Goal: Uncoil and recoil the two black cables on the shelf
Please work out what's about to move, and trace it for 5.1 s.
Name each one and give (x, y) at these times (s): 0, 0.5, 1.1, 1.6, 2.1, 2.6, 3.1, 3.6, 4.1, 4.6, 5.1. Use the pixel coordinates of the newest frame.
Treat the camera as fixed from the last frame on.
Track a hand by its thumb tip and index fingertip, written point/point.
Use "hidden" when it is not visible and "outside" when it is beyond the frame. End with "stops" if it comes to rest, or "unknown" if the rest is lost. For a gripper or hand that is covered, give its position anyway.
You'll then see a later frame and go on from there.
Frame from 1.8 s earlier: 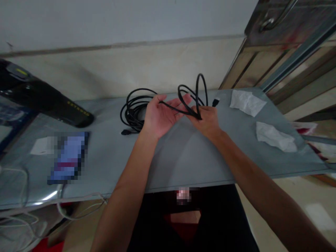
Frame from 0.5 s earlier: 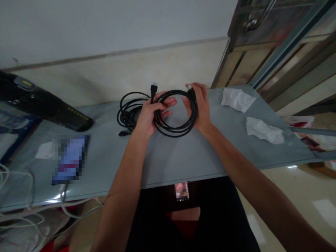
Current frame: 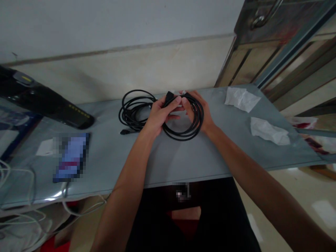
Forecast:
black HDMI cable: (182, 116) (183, 120) (154, 96) (137, 109) (145, 112) (171, 118) (173, 119) stops
black HDMI cable: (137, 109) (137, 109) (137, 109) (137, 109) (142, 117) (170, 122) (173, 122) stops
coiled black cable: (136, 118) (136, 118) (136, 118) (136, 118) (145, 120) (172, 126) (173, 126) stops
left hand: (182, 97)/(178, 97) (183, 96)/(178, 106) (134, 70)/(146, 80) (123, 91)/(124, 100) (138, 107)/(132, 99) (165, 118)/(165, 103) (163, 123)/(166, 103) (163, 121)/(165, 103) (165, 117)/(166, 104) (144, 96)/(145, 97) (130, 97)/(132, 100)
right hand: (182, 100)/(177, 96) (180, 103)/(175, 89) (179, 105)/(176, 102) (177, 105)/(180, 111) (179, 103)/(180, 109) (180, 102)/(178, 96) (181, 115)/(177, 103) (182, 114)/(177, 102) (181, 111)/(176, 101) (191, 91)/(188, 95) (212, 84)/(201, 98)

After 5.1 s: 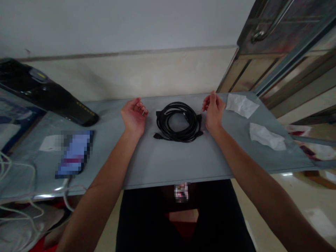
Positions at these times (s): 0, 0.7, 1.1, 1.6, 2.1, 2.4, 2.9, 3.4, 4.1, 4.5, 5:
black HDMI cable: (178, 120) (178, 120) (178, 120) (178, 120) (178, 120) (178, 120) (178, 120) (178, 120) (178, 120) (180, 118) (202, 109)
black HDMI cable: (178, 122) (178, 122) (178, 122) (178, 122) (178, 122) (178, 122) (178, 122) (178, 122) (178, 122) (179, 121) (199, 112)
coiled black cable: (178, 127) (178, 127) (178, 127) (178, 127) (178, 127) (178, 127) (178, 127) (178, 127) (178, 127) (174, 125) (196, 116)
left hand: (137, 97)/(139, 99) (141, 96)/(144, 100) (140, 96)/(141, 99) (144, 97)/(143, 100) (144, 98)/(144, 100) (144, 97)/(142, 100) (144, 95)/(144, 99) (145, 97)/(145, 100) (143, 95)/(143, 100) (141, 96)/(141, 99) (136, 96)/(137, 98)
right hand: (216, 89)/(205, 102) (212, 89)/(202, 103) (211, 89)/(202, 104) (210, 90)/(202, 104) (209, 89)/(202, 104) (210, 89)/(202, 104) (210, 89)/(202, 104) (209, 89)/(201, 105) (200, 95)/(197, 107) (166, 145)/(173, 132) (190, 130)/(199, 124)

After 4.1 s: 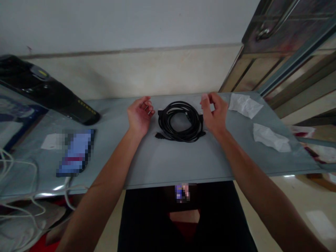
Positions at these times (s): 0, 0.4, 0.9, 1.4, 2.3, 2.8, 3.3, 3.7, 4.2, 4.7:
black HDMI cable: (181, 120) (182, 118) (204, 109) (216, 106) hidden hidden (180, 73) (176, 97) (185, 97) (210, 68)
black HDMI cable: (181, 122) (181, 121) (203, 112) (215, 109) stops
coiled black cable: (181, 127) (177, 125) (199, 116) (211, 113) (215, 114) stops
left hand: (146, 95)/(145, 99) (143, 96)/(143, 98) (138, 96)/(139, 98) (139, 97)/(141, 99) (141, 97)/(142, 99) (153, 102)/(160, 101) (179, 137)/(180, 129) (175, 130)/(173, 129) (128, 89)/(125, 108) (111, 95)/(114, 112)
right hand: (204, 95)/(201, 107) (168, 145)/(175, 133) (192, 131)/(202, 125) (207, 117)/(214, 117) unknown

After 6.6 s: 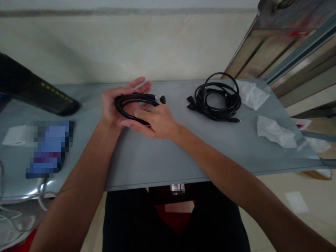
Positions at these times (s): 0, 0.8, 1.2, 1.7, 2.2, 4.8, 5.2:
black HDMI cable: (138, 108) (143, 101) (144, 100) (145, 113) (142, 121) (147, 119) (147, 119)
left hand: (135, 91)/(142, 82) (144, 98)/(144, 80) (143, 95)/(141, 79) (151, 106)/(150, 93) (150, 101)/(151, 102) outside (153, 160)/(156, 147)
right hand: (121, 126)/(133, 119) (150, 85)/(148, 85) (154, 86)/(154, 74) (150, 100)/(142, 91) (150, 110)/(146, 92) (187, 184)/(184, 183) (200, 200)/(195, 199)

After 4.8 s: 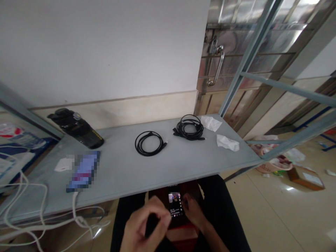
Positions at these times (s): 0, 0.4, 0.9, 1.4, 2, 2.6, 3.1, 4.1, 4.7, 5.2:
black HDMI cable: (190, 126) (190, 126) (190, 126) (188, 123) (204, 98) (175, 136) (144, 180) (183, 158) (141, 178) (145, 157)
left hand: (165, 205)/(166, 213) (154, 165)/(156, 156) (152, 164)/(154, 157) (152, 164)/(153, 158) (155, 167)/(153, 156) (159, 176)/(156, 162) (153, 181)/(160, 175) (93, 169)/(107, 164) (125, 168)/(137, 164) (133, 145)/(142, 145)
right hand: (185, 202)/(182, 201) (194, 209)/(190, 209) (188, 143)/(190, 133) (192, 124)/(193, 127) (248, 21)/(231, 50) (191, 97)/(191, 106) (151, 191)/(151, 193) unknown

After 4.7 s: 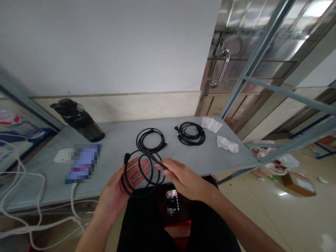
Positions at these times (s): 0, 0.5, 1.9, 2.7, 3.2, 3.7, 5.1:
black HDMI cable: (143, 173) (147, 153) (152, 141) stops
left hand: (127, 161)/(138, 159) (137, 139)/(145, 140) (144, 135)/(141, 129) (143, 133)/(141, 128) (144, 135)/(142, 130) (143, 137)/(144, 131) (142, 136)/(144, 133)
right hand: (164, 173)/(156, 168) (139, 172)/(141, 164) (156, 135)/(160, 134) (161, 127)/(165, 133) (167, 125)/(170, 131) (167, 129)/(175, 122) (186, 135)/(188, 136)

